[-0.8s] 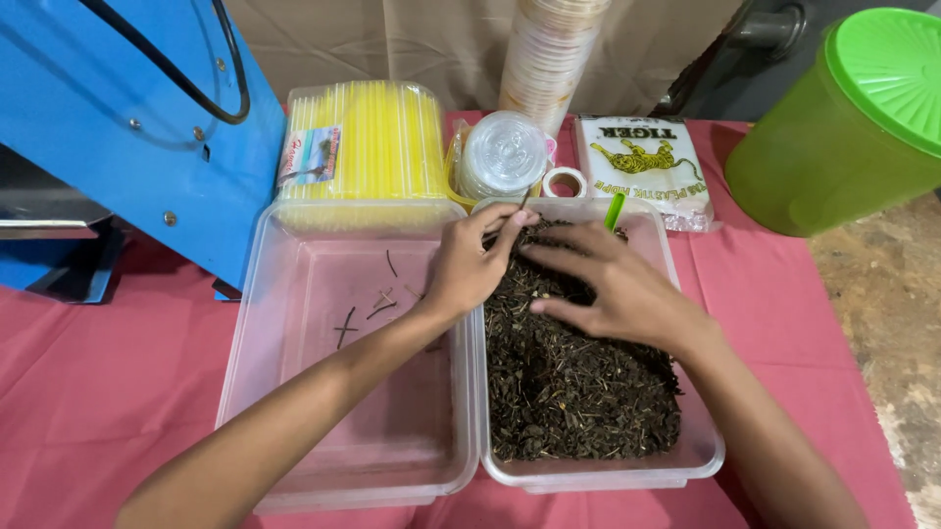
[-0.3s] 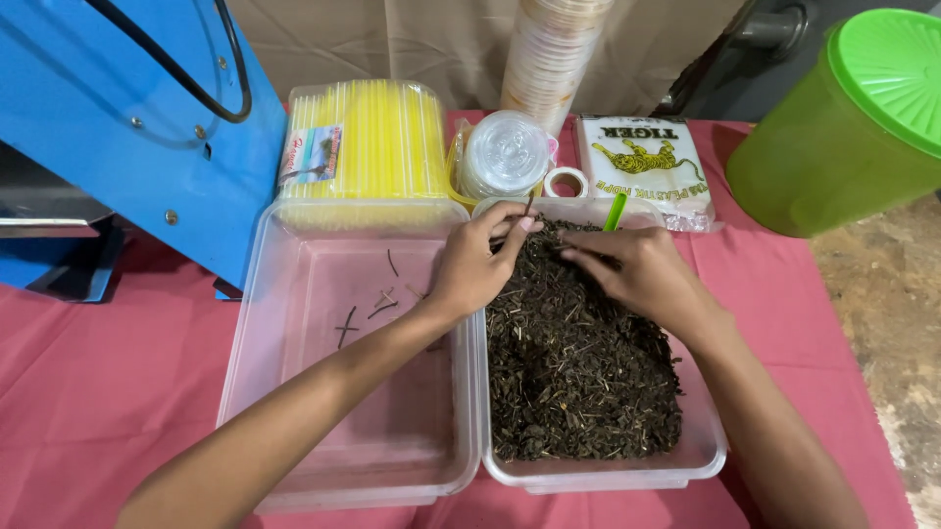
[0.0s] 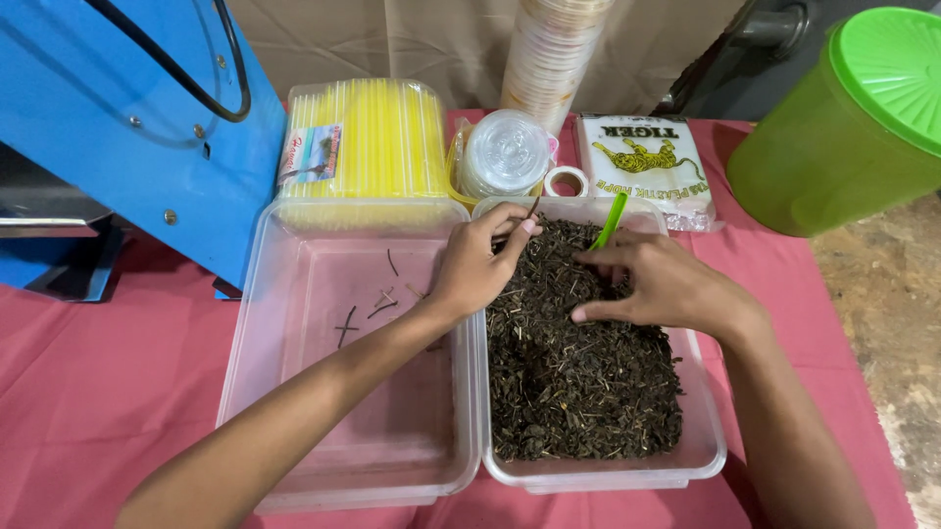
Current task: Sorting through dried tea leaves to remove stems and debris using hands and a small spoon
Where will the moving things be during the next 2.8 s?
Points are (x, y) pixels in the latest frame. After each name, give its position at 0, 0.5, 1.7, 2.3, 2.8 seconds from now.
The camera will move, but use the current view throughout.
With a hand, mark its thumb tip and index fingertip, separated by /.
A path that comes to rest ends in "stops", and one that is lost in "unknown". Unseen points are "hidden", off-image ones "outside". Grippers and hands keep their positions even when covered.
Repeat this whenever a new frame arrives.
right hand: (570, 321)/(576, 260) (569, 284)/(558, 261) (561, 270)/(560, 251) (515, 291)/(517, 262) (558, 248)/(534, 232)

